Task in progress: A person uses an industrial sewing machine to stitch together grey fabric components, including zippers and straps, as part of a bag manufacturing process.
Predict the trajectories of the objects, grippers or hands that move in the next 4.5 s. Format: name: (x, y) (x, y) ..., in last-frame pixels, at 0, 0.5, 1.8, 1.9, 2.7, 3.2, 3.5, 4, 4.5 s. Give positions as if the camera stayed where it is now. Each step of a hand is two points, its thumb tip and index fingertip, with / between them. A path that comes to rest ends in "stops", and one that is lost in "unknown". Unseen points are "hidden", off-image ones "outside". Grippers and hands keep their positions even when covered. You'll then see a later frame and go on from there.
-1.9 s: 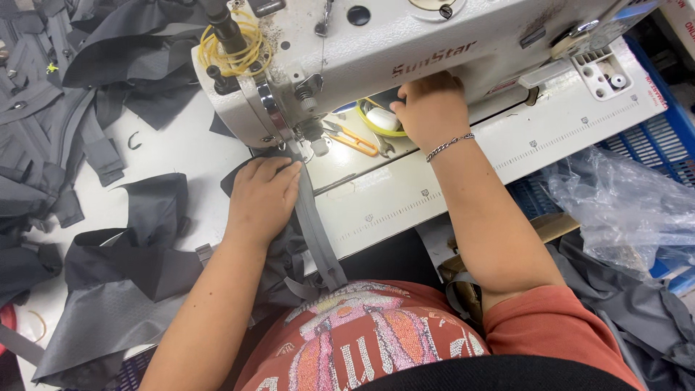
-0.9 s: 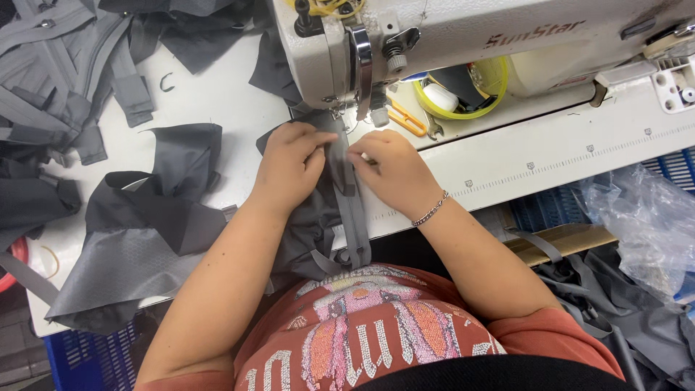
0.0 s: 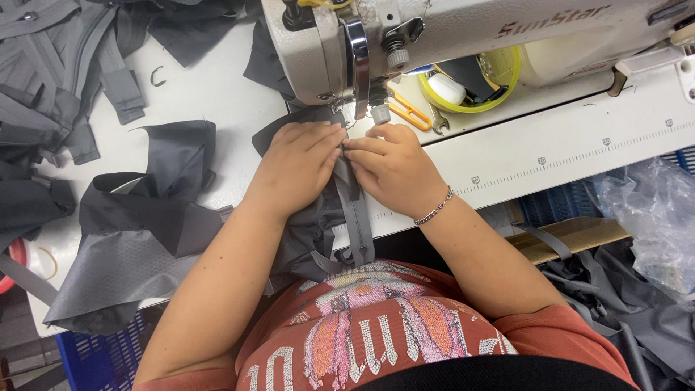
dark grey fabric panel with straps and shiny lining: (306, 230) (309, 230) (312, 229) (311, 230) (308, 235) (310, 234) (309, 239) (300, 251) (290, 254)
grey zipper with dark end tabs: (353, 206) (355, 208) (355, 207) (355, 208) (355, 206) (354, 209) (357, 210) (352, 207) (319, 206)
short dark grey webbing strip: (347, 174) (344, 169) (346, 167) (346, 168) (349, 165) (349, 168) (350, 161) (349, 159) (342, 156)
left hand: (339, 152)/(342, 138) (327, 145)/(338, 130) (330, 145)/(339, 129) (331, 144)/(339, 128) (330, 145)/(338, 126) (334, 151)/(341, 134) (332, 145)/(339, 126) (323, 202)/(345, 159) (314, 157)/(331, 141)
right hand: (355, 164)/(348, 161) (361, 157)/(351, 152) (364, 159)/(349, 156) (364, 159)/(348, 156) (368, 156)/(351, 154) (368, 158)/(351, 159) (371, 155)/(352, 154) (366, 210)/(362, 187) (350, 235)/(333, 218)

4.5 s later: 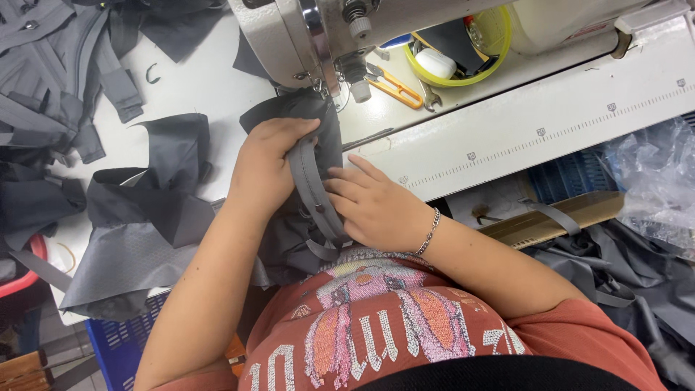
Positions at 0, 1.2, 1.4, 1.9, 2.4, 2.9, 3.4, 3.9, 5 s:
dark grey fabric panel with straps and shiny lining: (285, 239) (302, 240) (300, 236) (303, 242) (311, 246) (300, 247) (306, 249) (308, 234) (307, 214)
grey zipper with dark end tabs: (311, 190) (336, 201) (317, 194) (336, 201) (332, 201) (322, 201) (342, 202) (352, 205) (342, 192)
short dark grey webbing strip: (330, 139) (332, 125) (333, 141) (334, 129) (337, 133) (339, 142) (332, 128) (330, 125) (322, 111)
left hand: (301, 142)/(318, 125) (314, 161)/(337, 151) (292, 153)/(307, 146) (316, 161)/(337, 155) (302, 176)/(331, 161) (300, 167)/(329, 154) (320, 177)/(342, 164) (318, 180)/(339, 167) (312, 122)/(318, 121)
right hand: (343, 218)/(326, 202) (351, 208)/(347, 206) (353, 213)/(337, 207) (358, 214)/(354, 211) (356, 213)/(354, 214) (349, 215)/(333, 206) (353, 210)/(355, 213) (362, 178)/(335, 158) (342, 162)/(333, 156)

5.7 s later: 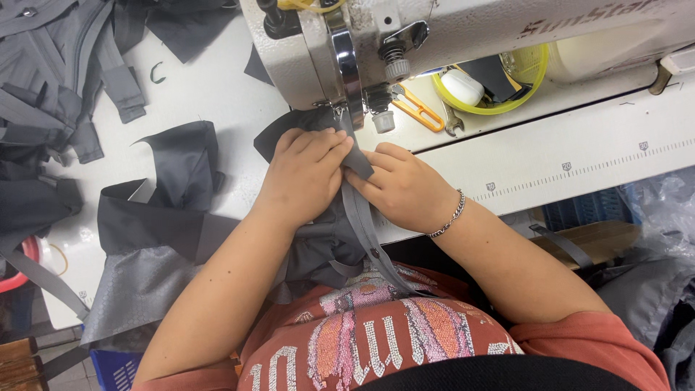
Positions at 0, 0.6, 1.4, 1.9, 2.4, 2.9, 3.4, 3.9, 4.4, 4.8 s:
dark grey fabric panel with straps and shiny lining: (320, 239) (309, 243) (306, 235) (306, 239) (307, 238) (316, 237) (312, 221) (314, 247) (236, 250) (229, 244)
grey zipper with dark end tabs: (361, 219) (359, 216) (364, 214) (360, 216) (362, 215) (369, 213) (365, 195) (367, 200) (348, 217) (352, 220)
short dark grey webbing strip: (357, 161) (357, 157) (354, 146) (349, 147) (350, 152) (353, 153) (350, 137) (344, 134) stops
left hand: (341, 165)/(349, 150) (341, 156)/(349, 143) (338, 146)/(343, 131) (340, 154)/(346, 144) (342, 159)/(347, 154) (341, 163)/(350, 158) (335, 142)/(342, 137) (338, 160)/(336, 149) (351, 249)/(341, 234) (335, 223)/(359, 197)
right hand: (358, 184)/(349, 182) (359, 182)/(346, 180) (362, 181)/(347, 177) (356, 195)/(343, 189) (353, 194)/(344, 191) (359, 190)/(350, 188) (359, 169)/(346, 168) (360, 163)/(349, 164) (358, 224)/(352, 197) (363, 226)/(357, 217)

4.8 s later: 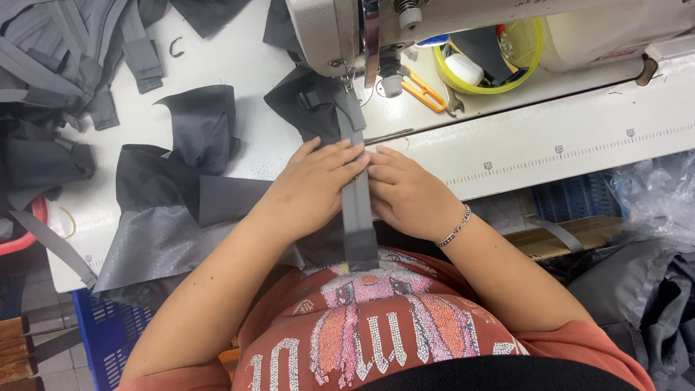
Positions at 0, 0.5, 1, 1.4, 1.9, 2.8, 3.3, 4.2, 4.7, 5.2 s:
dark grey fabric panel with straps and shiny lining: (239, 206) (246, 204) (315, 222) (317, 212) (318, 210) (317, 211) (317, 212) (315, 215) (315, 209) (311, 201)
grey zipper with dark end tabs: (356, 190) (356, 175) (362, 186) (361, 183) (363, 182) (363, 183) (362, 184) (362, 183) (361, 180) (357, 169)
left hand: (340, 191)/(363, 169) (338, 198)/(367, 169) (339, 179)/(353, 163) (338, 130)/(345, 120) (335, 129)/(349, 121) (333, 132)/(348, 126) (336, 135)/(351, 129) (342, 143)/(356, 139) (343, 140)/(354, 135) (341, 128)/(352, 122)
right hand: (366, 197)/(360, 188) (369, 198)/(370, 194) (373, 196)/(374, 195) (374, 197)/(376, 195) (372, 198)/(375, 194) (371, 198)/(377, 197) (372, 200)/(376, 198) (373, 198)/(377, 200) (372, 194)/(375, 195) (369, 182)/(372, 184)

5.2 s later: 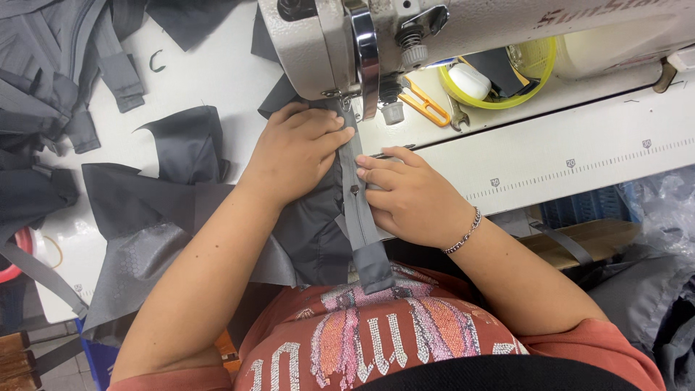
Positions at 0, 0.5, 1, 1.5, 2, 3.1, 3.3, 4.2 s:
dark grey fabric panel with straps and shiny lining: (307, 226) (300, 215) (302, 215) (300, 212) (300, 211) (302, 212) (303, 214) (211, 250)
grey zipper with dark end tabs: (355, 190) (349, 177) (349, 175) (347, 170) (348, 168) (347, 170) (345, 174) (295, 228)
left hand: (338, 146)/(349, 138) (332, 130)/(346, 126) (330, 126)/(345, 123) (327, 125)/(341, 121) (328, 123)/(343, 121) (326, 127)/(342, 123) (329, 130)/(344, 129) (220, 259)/(196, 215)
right hand: (368, 204)/(372, 206) (365, 189)/(369, 193) (365, 189)/(370, 193) (365, 187)/(368, 189) (364, 187)/(366, 188) (361, 187)/(364, 187) (360, 192)/(364, 192) (315, 255)/(314, 253)

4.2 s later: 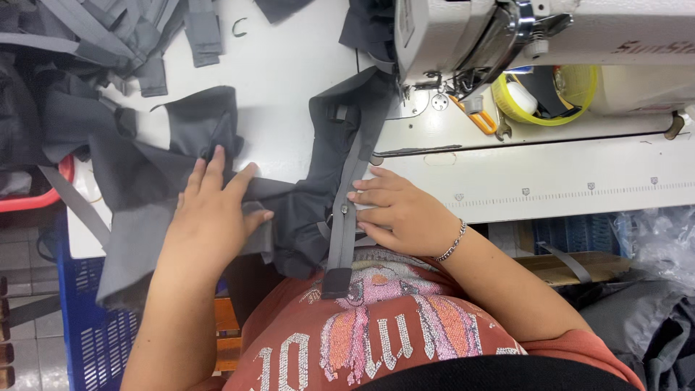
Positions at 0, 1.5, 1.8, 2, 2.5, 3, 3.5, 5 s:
dark grey fabric panel with straps and shiny lining: (266, 206) outside outside outside outside stops
dark grey fabric panel with grey strap: outside outside outside outside outside (300, 44) (282, 95) (337, 151)
left hand: (268, 219)/(251, 174) outside (23, 101)/(10, 88) (20, 118)/(26, 111) (16, 58)/(11, 39) (295, 113)/(258, 86) (265, 126)/(254, 110) (360, 141)/(326, 111)

